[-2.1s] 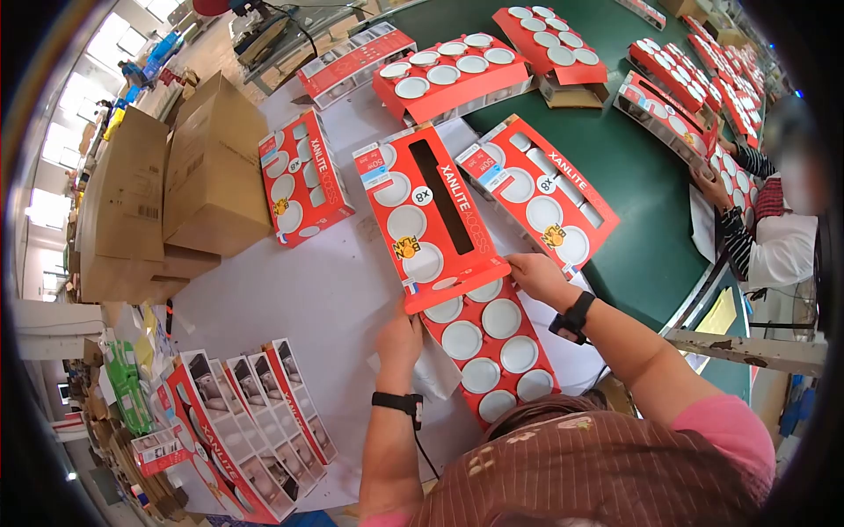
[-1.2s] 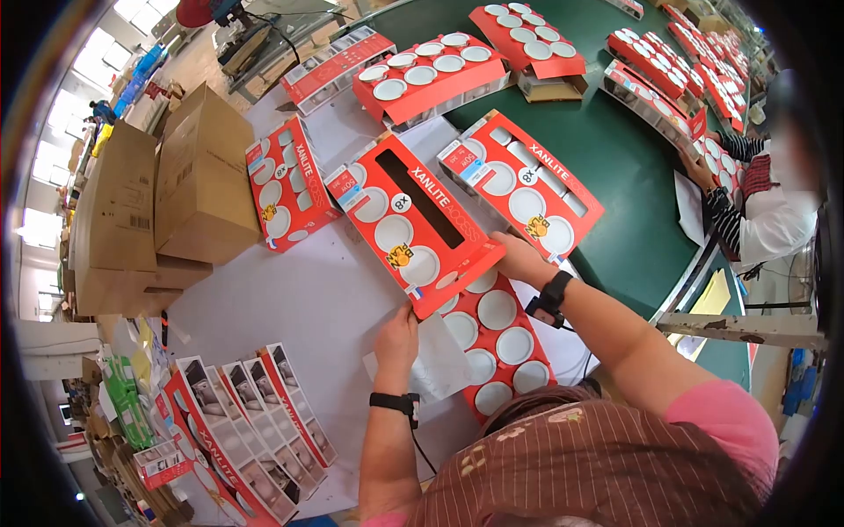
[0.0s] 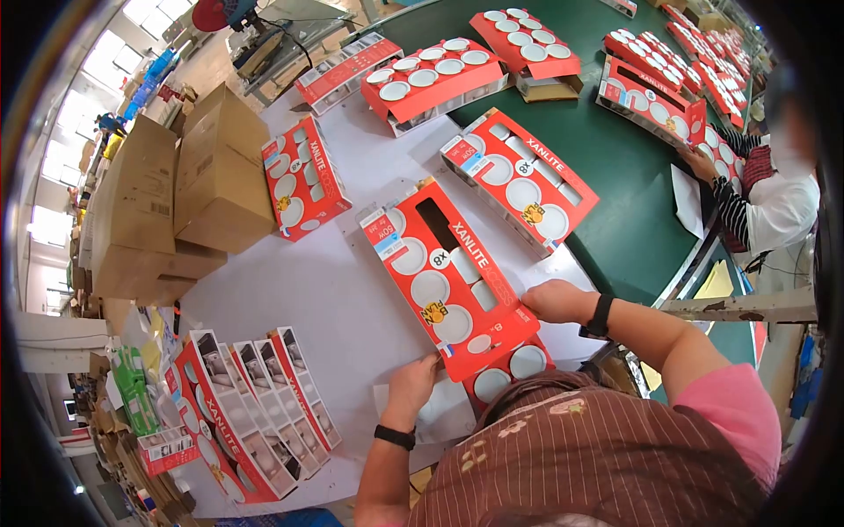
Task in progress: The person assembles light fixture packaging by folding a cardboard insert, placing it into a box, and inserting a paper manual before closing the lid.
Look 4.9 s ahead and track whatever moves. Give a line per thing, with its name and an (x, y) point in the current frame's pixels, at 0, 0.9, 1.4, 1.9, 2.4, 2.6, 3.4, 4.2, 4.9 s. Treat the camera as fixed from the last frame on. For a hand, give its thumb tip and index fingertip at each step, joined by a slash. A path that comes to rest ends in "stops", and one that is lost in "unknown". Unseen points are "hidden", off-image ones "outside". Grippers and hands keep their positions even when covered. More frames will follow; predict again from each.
red Xanlite window box: (444, 274) (484, 330) (499, 375) (502, 392) (507, 387) (508, 398) (537, 367) (587, 467) (556, 494)
red insert with eight lights: (508, 374) (515, 397) (523, 424) (521, 457) (519, 439) (522, 459) (561, 432) (611, 466) (552, 443)
white paper manual: (438, 411) (418, 452) (436, 475) (430, 495) (433, 490) (432, 481) (454, 472) outside (640, 480)
left hand: (433, 367)/(436, 358) (475, 428)/(472, 425) (401, 432)/(398, 430) (400, 435)/(396, 383) (414, 454)/(417, 396) (412, 439)/(424, 396) (445, 429)/(447, 394) (286, 508)/(329, 507) (518, 462)/(523, 441)
right hand: (529, 311)/(534, 309) (571, 374)/(571, 369) (601, 342)/(600, 334) (568, 413)/(561, 380) (521, 492)/(511, 491) (521, 475)/(513, 469) (523, 457)/(517, 438) outside (696, 421)/(707, 428)

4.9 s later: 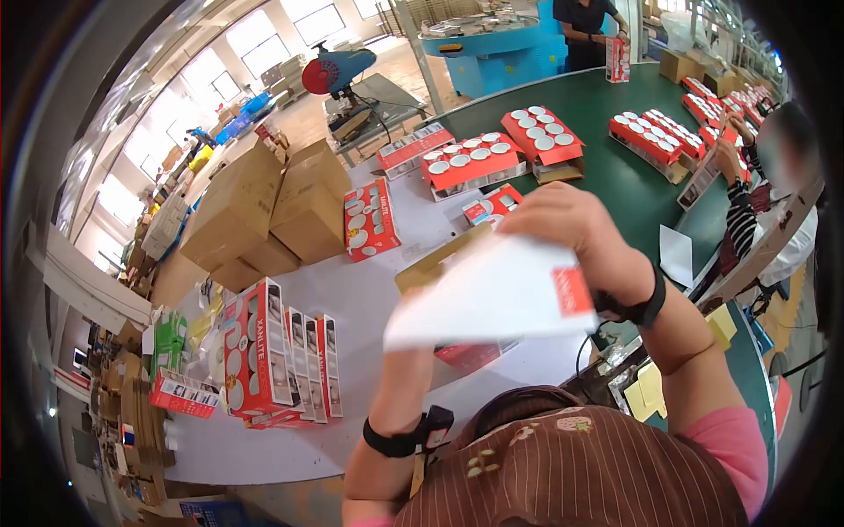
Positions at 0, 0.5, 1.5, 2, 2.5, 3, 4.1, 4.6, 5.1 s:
red Xanlite window box: (464, 349) (475, 312) (486, 324) (485, 323) (486, 325) (485, 326) (487, 321) stops
red insert with eight lights: (460, 299) (447, 304) (470, 314) hidden hidden hidden hidden hidden hidden
white paper manual: (498, 295) (549, 208) (486, 240) (466, 276) (465, 274) (468, 278) (461, 274) (463, 275) (464, 282)
left hand: (435, 298)/(444, 299) (481, 347)/(469, 322) (446, 322)/(441, 305) (445, 319)/(444, 312) (456, 320)/(447, 314) (451, 320)/(446, 314) (449, 315)/(446, 306) (448, 321)/(438, 326) (444, 323)/(436, 321)
right hand: (529, 254)/(511, 231) (571, 226)/(563, 208) (511, 246)/(499, 231) (498, 261)/(490, 256) (497, 259)/(487, 253) (499, 264)/(487, 248) (489, 258)/(473, 245) (501, 267)/(491, 260) (500, 271)/(487, 262)

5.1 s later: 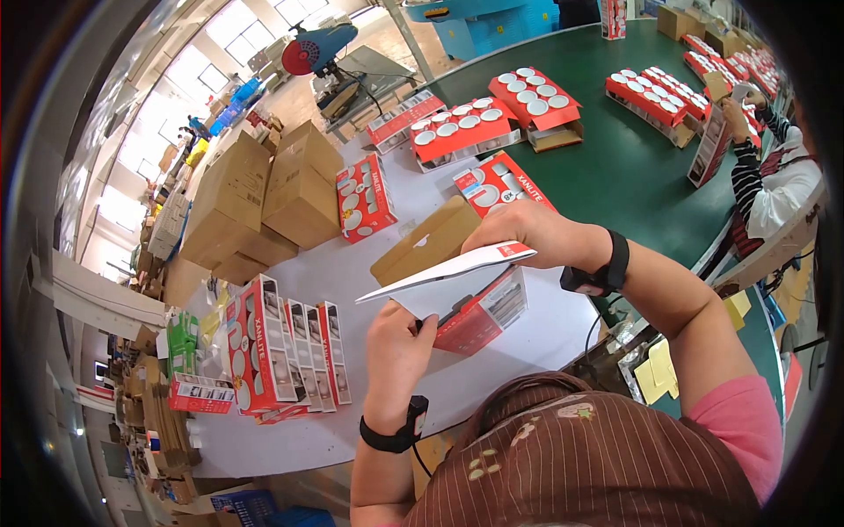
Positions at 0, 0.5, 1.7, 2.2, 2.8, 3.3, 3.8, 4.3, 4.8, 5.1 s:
red Xanlite window box: (477, 311) (482, 312) (480, 316) (481, 314) (484, 311) (493, 303) (492, 296) (495, 290) (493, 284) (486, 282)
white paper manual: (446, 277) (444, 284) (443, 276) (444, 281) (446, 259) (467, 255) (466, 263) (442, 264) (445, 259) (459, 266)
left hand: (430, 318)/(422, 316) (441, 332)/(434, 315) (435, 326)/(431, 322) (442, 333)/(427, 315) (450, 327)/(440, 317) (457, 320)/(438, 305) (461, 323)/(453, 311) (462, 304)/(449, 281) (465, 302)/(452, 266) (418, 299)/(433, 257)
right hand: (486, 262)/(471, 252) (487, 267)/(482, 259) (489, 259)/(481, 250) (491, 256)/(481, 250) (500, 236)/(493, 229) (516, 237)/(501, 229) (508, 231)/(492, 226) (497, 234)/(481, 232) (502, 230)/(488, 227) (506, 233)/(493, 234)

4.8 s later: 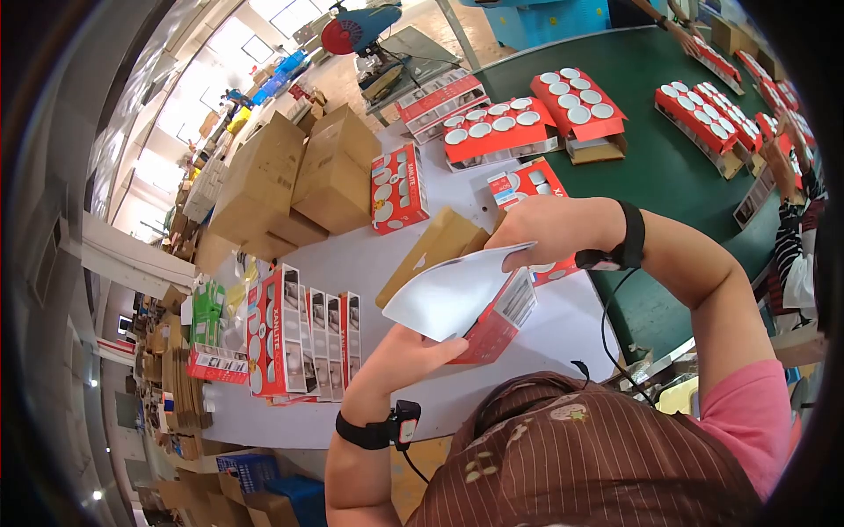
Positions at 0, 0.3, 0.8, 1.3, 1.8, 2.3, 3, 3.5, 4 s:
red Xanlite window box: (496, 324) (486, 325) (446, 275) (442, 273) (439, 274) (442, 271) (444, 276) (444, 282) (464, 295)
red insert with eight lights: hidden hidden (468, 280) (466, 285) (455, 303) (460, 287) (454, 295) (453, 304) (468, 310)
white paper manual: (451, 292) (463, 303) (483, 326) (512, 352) (517, 314) (484, 308) (469, 307) hidden hidden
left hand: (462, 342)/(457, 300) (415, 336)/(438, 291) (440, 358)/(442, 323) (455, 356)/(458, 330) (452, 350)/(447, 336) (450, 333)/(435, 314) (443, 332)/(441, 325) (410, 344)/(392, 319) (392, 341)/(415, 310)
right hand: (514, 271)/(501, 263) (516, 277)/(504, 273) (524, 283)/(516, 282) (531, 286)/(515, 285) (519, 266)/(499, 262) (519, 275)/(505, 270) (508, 285)/(509, 280) (514, 273)/(495, 264) (492, 268)/(484, 206)

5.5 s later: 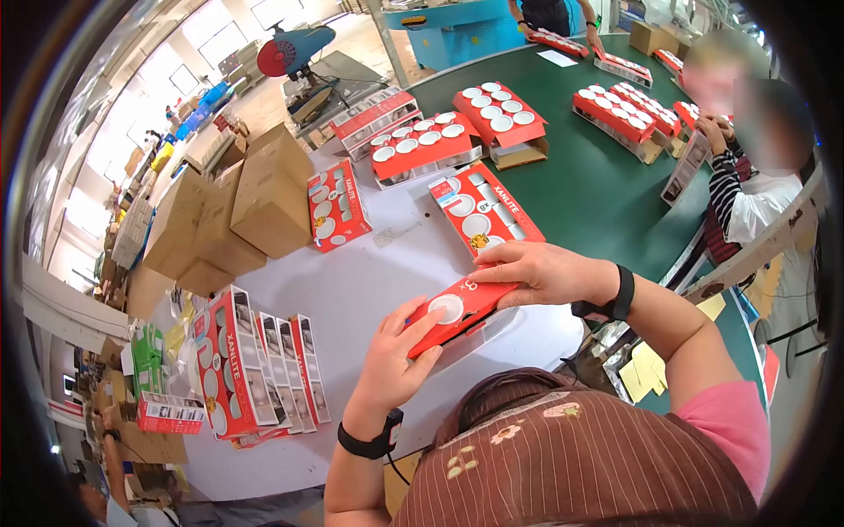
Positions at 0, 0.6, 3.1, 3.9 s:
red Xanlite window box: (462, 314) (472, 295) (540, 208) (541, 222)
left hand: (439, 353)/(442, 312) (456, 331)/(445, 279) (356, 378)/(335, 365) (421, 356)/(420, 343)
right hand: (502, 309)/(474, 279) (495, 325)/(487, 309) (580, 202)/(591, 192) (583, 232)/(587, 232)

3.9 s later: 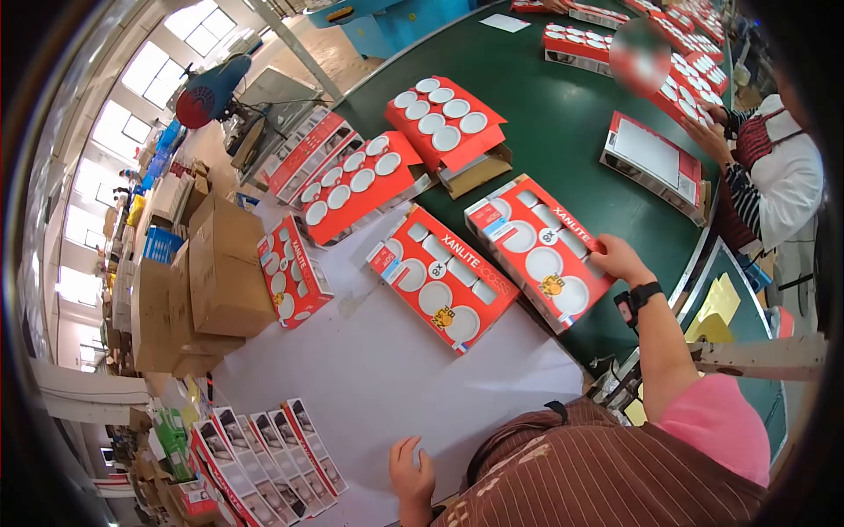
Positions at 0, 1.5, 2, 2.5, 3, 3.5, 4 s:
red Xanlite window box: (538, 250) (355, 417) (317, 444) (293, 458) (293, 458) (293, 458) hidden
red Xanlite window box: (442, 277) (406, 430) (330, 426) (314, 440) (314, 440) (314, 440) hidden
red Xanlite window box: (291, 273) (291, 273) (291, 273) (291, 273) (294, 291) (280, 406) (266, 468)
left hand: (421, 453)/(417, 440) (411, 489)/(411, 482) (404, 497)/(404, 490) (414, 494)/(416, 490) (412, 493)/(414, 490) (398, 493)/(401, 489) (409, 487)/(408, 479)
right hand: (593, 257)/(598, 252) (359, 415)/(365, 385) (323, 449)/(334, 415) (288, 371)/(287, 343) (322, 295)/(335, 284) (321, 400)/(327, 392) (308, 456)/(304, 439)

